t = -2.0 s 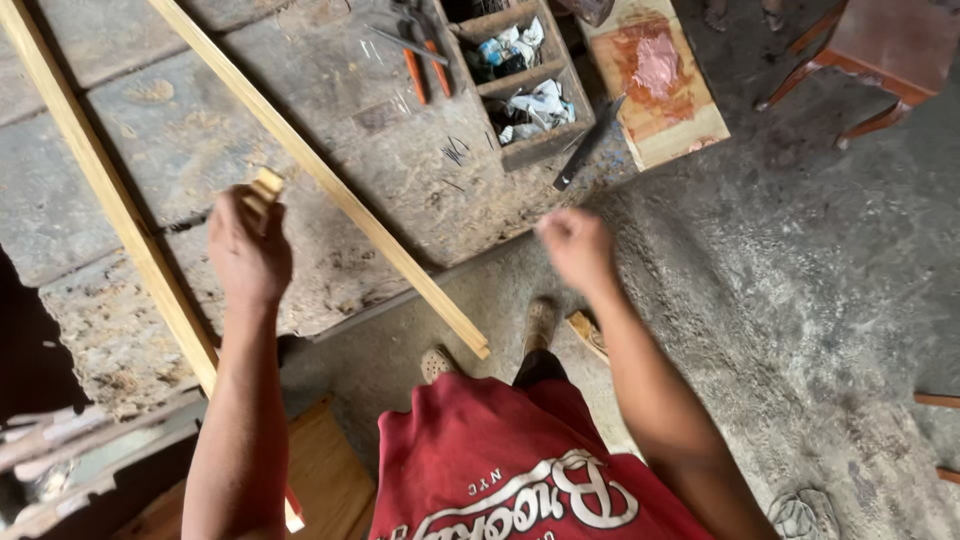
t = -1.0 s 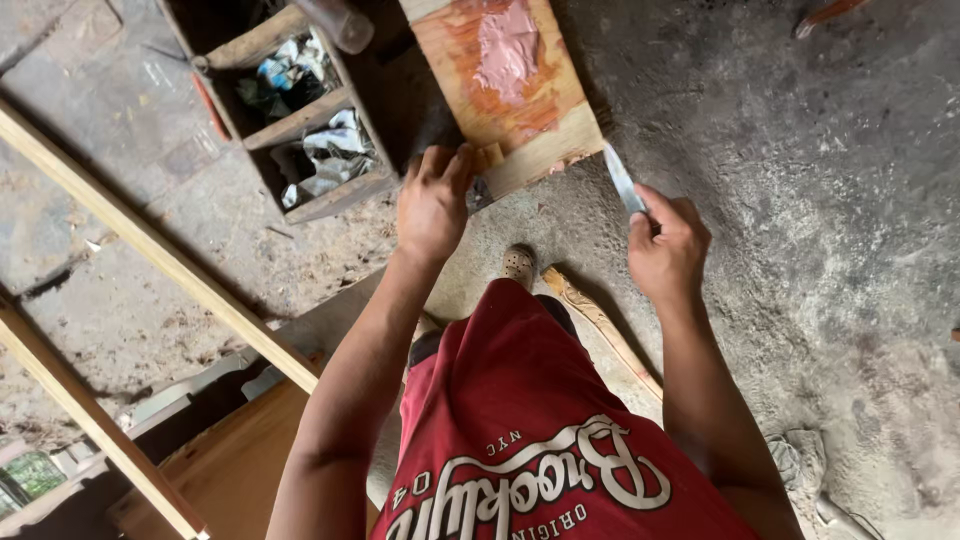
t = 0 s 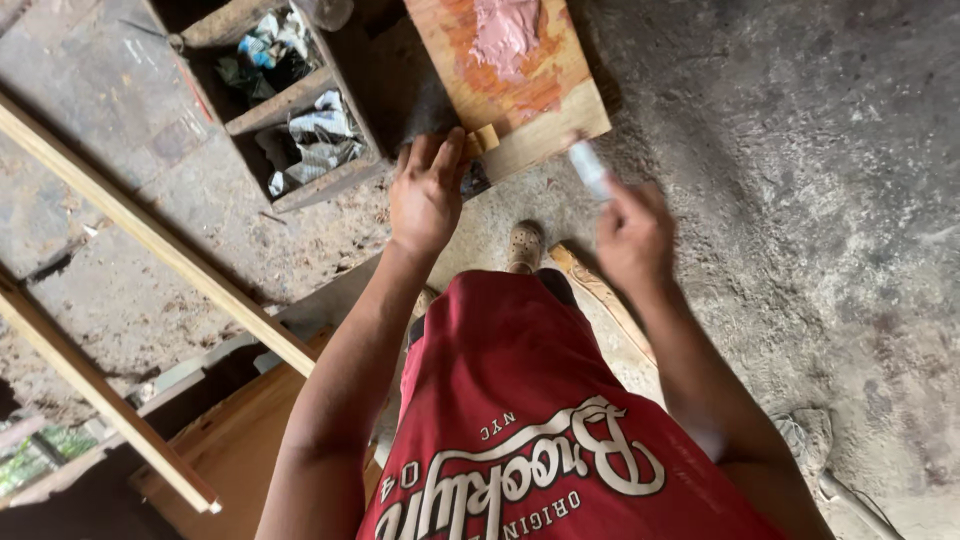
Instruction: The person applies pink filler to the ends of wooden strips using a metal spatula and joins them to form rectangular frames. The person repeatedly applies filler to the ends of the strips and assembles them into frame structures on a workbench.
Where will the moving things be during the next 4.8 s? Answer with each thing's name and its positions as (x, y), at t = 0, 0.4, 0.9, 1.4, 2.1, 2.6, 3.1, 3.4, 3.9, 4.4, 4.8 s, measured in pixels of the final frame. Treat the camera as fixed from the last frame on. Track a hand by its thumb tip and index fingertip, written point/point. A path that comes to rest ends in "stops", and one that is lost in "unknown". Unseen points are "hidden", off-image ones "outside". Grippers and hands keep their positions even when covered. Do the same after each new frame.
short wooden piece with tenon ends: (468, 145) (463, 152) (465, 142) (460, 149) (449, 158) (334, 264) (235, 351) (226, 358) (222, 349) (227, 351) (232, 361)
metal spatula: (597, 180) (605, 179) (553, 153) (554, 86) (546, 95) (457, 262) (312, 318) (300, 334) (306, 322) (301, 315) (309, 318)
left hand: (462, 168)/(461, 135) (459, 161)/(455, 132) (458, 152)/(455, 121) (453, 165)/(451, 133) (440, 175)/(436, 143) (337, 274)/(316, 249) (243, 356)/(216, 334) (225, 361)/(203, 341) (225, 355)/(198, 334) (224, 360)/(203, 335) (226, 364)/(203, 341)
right hand: (613, 210)/(611, 179) (613, 201)/(616, 170) (574, 188)/(564, 154) (579, 113)/(565, 88) (566, 109)/(546, 85) (466, 282)/(455, 265) (340, 336)/(308, 334) (320, 351)/(287, 355) (332, 342)/(298, 341) (331, 331)/(285, 335) (328, 330)/(289, 337)

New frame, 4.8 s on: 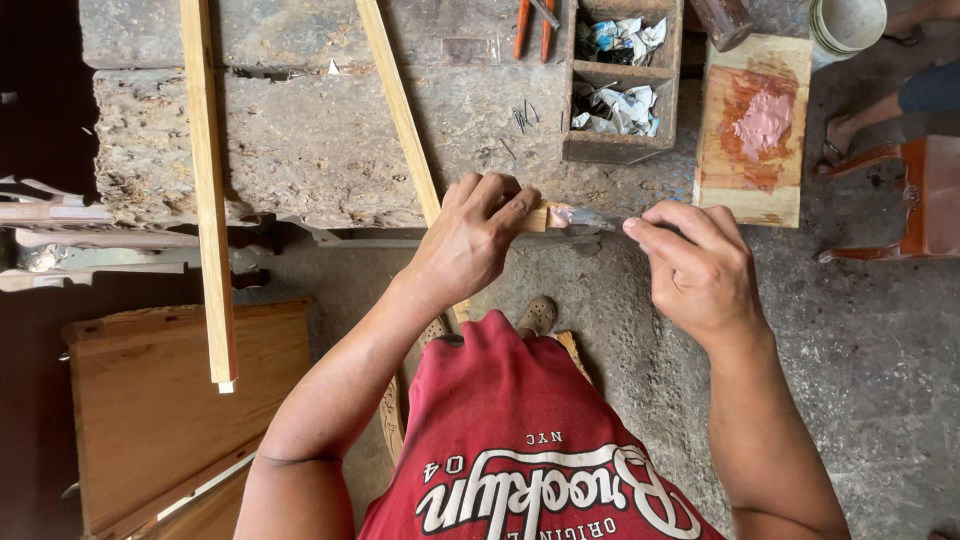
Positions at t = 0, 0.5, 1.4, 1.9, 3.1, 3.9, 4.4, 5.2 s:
short wooden piece with tenon ends: (530, 219) (525, 220) (522, 230) (518, 226) (508, 216) (505, 212) (502, 217) (483, 266)
metal spatula: (618, 225) (612, 243) (607, 232) (601, 236) (567, 244) (564, 243) (607, 247) (581, 244)
left hand: (511, 220)/(535, 188) (508, 226)/(529, 193) (497, 239)/(530, 205) (494, 237)/(522, 202) (520, 239)/(503, 188) (519, 235)/(501, 184) (511, 239)/(504, 203) (479, 242)/(495, 265)
right hand: (650, 238)/(630, 223) (639, 262)/(623, 243) (637, 251)/(619, 233) (622, 253)/(603, 237) (582, 275)/(578, 247) (580, 274)/(577, 247) (627, 275)/(621, 250) (607, 252)/(590, 248)

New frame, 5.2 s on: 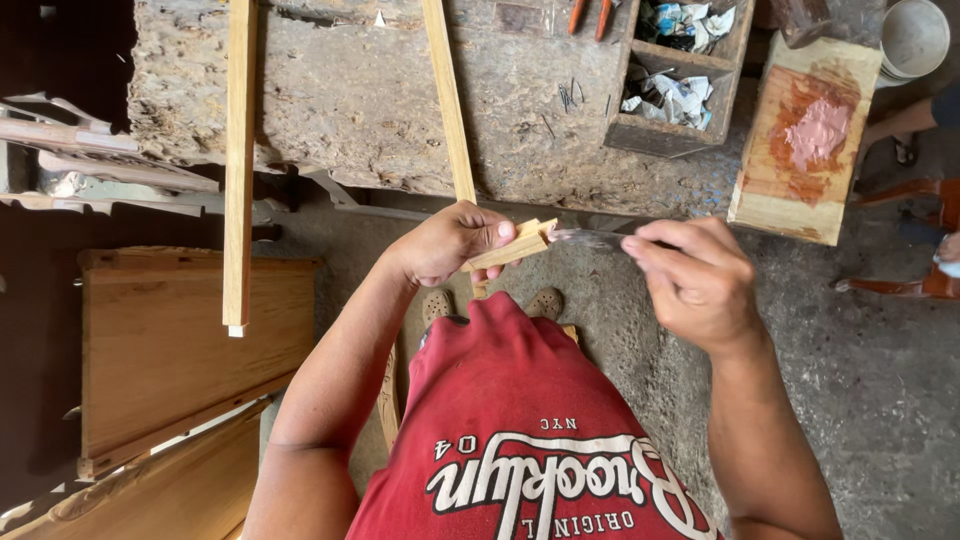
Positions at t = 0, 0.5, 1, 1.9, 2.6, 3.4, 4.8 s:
short wooden piece with tenon ends: (510, 247) (510, 244) (507, 245) (500, 240) (511, 228) (490, 230) (451, 204)
metal spatula: (618, 240) (622, 224) (623, 234) (630, 244) (594, 258) (835, 239) (543, 270)
left hand: (510, 223)/(521, 249) (514, 226)/(523, 253) (510, 222)/(516, 254) (500, 216)/(511, 242) (504, 209)/(524, 229) (482, 242)/(494, 217) (441, 203)/(447, 184)
right hand: (643, 252)/(627, 244) (663, 225)/(635, 218) (670, 243)/(633, 232) (661, 260)/(639, 245) (616, 285)/(604, 264) (851, 260)/(849, 243) (556, 283)/(552, 261)

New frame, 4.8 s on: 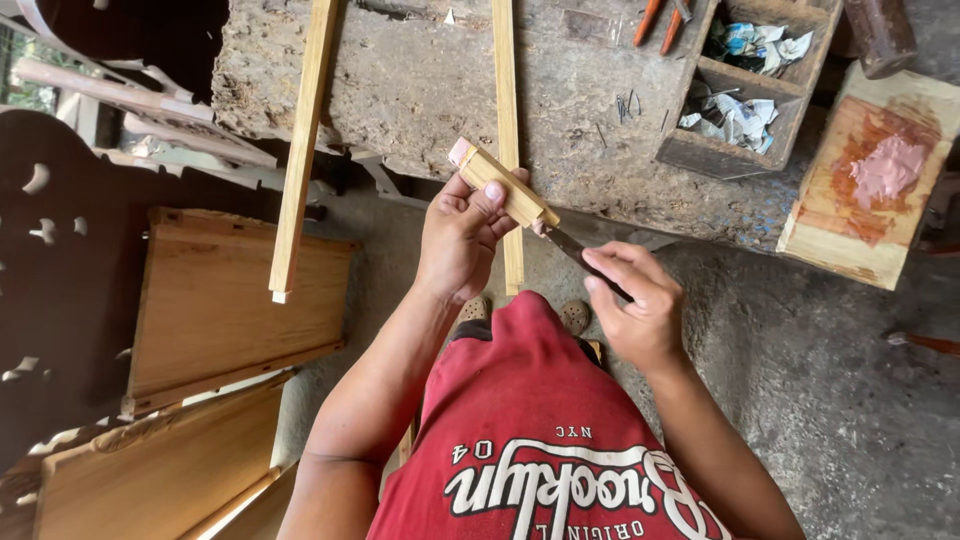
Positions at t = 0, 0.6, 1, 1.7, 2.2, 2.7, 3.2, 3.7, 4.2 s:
short wooden piece with tenon ends: (502, 186) (489, 174) (487, 179) (484, 178) (521, 196) (523, 208) stops
metal spatula: (585, 261) (596, 242) (593, 228) (573, 250) (588, 243) (576, 251) (590, 247) (588, 256) (585, 264)
left hand: (493, 184)/(501, 167) (475, 171)/(481, 156) (483, 177)/(487, 163) (486, 178)/(474, 160) (511, 175)/(520, 189) (516, 186)/(526, 200) stops
right hand: (596, 276)/(596, 252) (616, 270)/(608, 244) (610, 250)/(600, 226) (586, 279)/(575, 254) (612, 259)/(597, 244) (609, 255)/(587, 250) (617, 256)/(598, 252) (612, 262)/(595, 259) (607, 283)/(593, 262)

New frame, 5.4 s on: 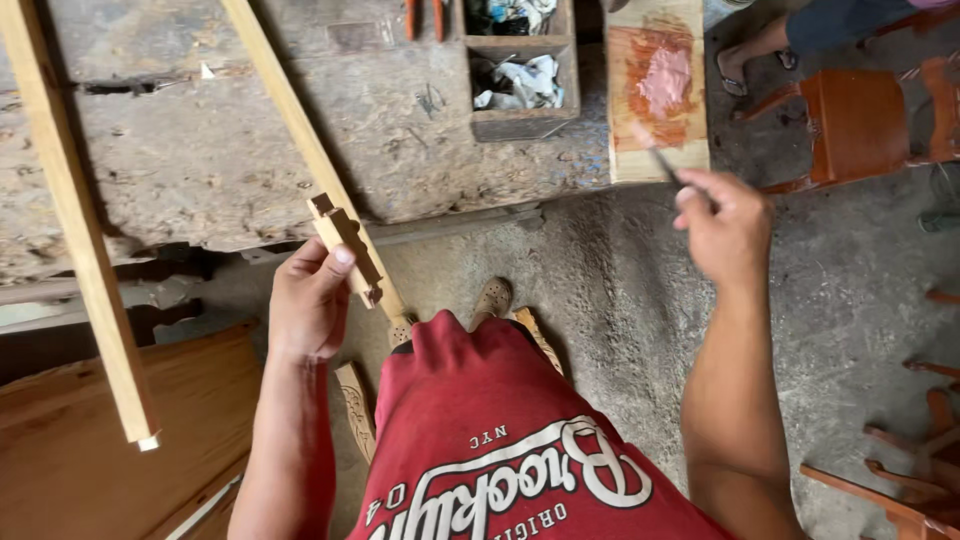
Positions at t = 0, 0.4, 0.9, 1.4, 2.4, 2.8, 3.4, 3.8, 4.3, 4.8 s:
short wooden piece with tenon ends: (345, 249) (394, 247) (392, 213) (414, 174) (408, 170) (408, 174) (394, 187) (390, 198) (386, 237) (292, 251)
metal spatula: (672, 172) (712, 150) (656, 208) (501, 243) (500, 236) (488, 238) (520, 261) (566, 216) (596, 152) (601, 113)
left hand: (344, 247)/(354, 232) (395, 256)/(399, 225) (401, 201)/(388, 193) (428, 162)/(412, 160) (421, 158)/(408, 157) (417, 158)/(409, 160) (379, 191)/(400, 165) (389, 209)/(403, 169) (382, 250)/(388, 214) (305, 271)/(291, 235)
right hand: (687, 195)/(682, 177) (726, 171)/(717, 154) (671, 218)/(667, 198) (517, 258)/(512, 237) (524, 262)/(519, 238) (506, 262)/(500, 241) (540, 282)/(533, 261) (587, 245)/(583, 233) (593, 160)/(602, 159) (599, 130)/(616, 115)

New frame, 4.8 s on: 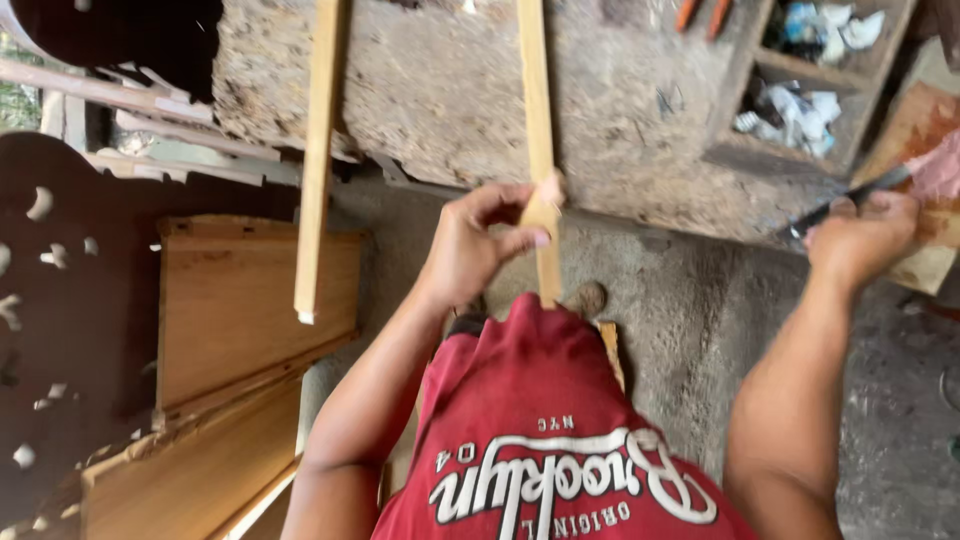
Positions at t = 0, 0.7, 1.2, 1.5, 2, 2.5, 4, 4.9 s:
short wooden piece with tenon ends: (542, 210) (466, 169) (495, 152) (479, 120) (388, 8) outside outside outside
metal spatula: (858, 195) (835, 174) stops
left hand: (549, 236)/(543, 193) (459, 203)/(442, 101) (333, 152)/(316, 119) (337, 136)/(326, 108) (371, 30)/outside outside (316, 1)/outside outside
right hand: (839, 209)/(872, 203) (490, 199)/(487, 170) (526, 155)/(516, 141) (508, 121)/(498, 108) (409, 27)/(411, 10) outside outside outside

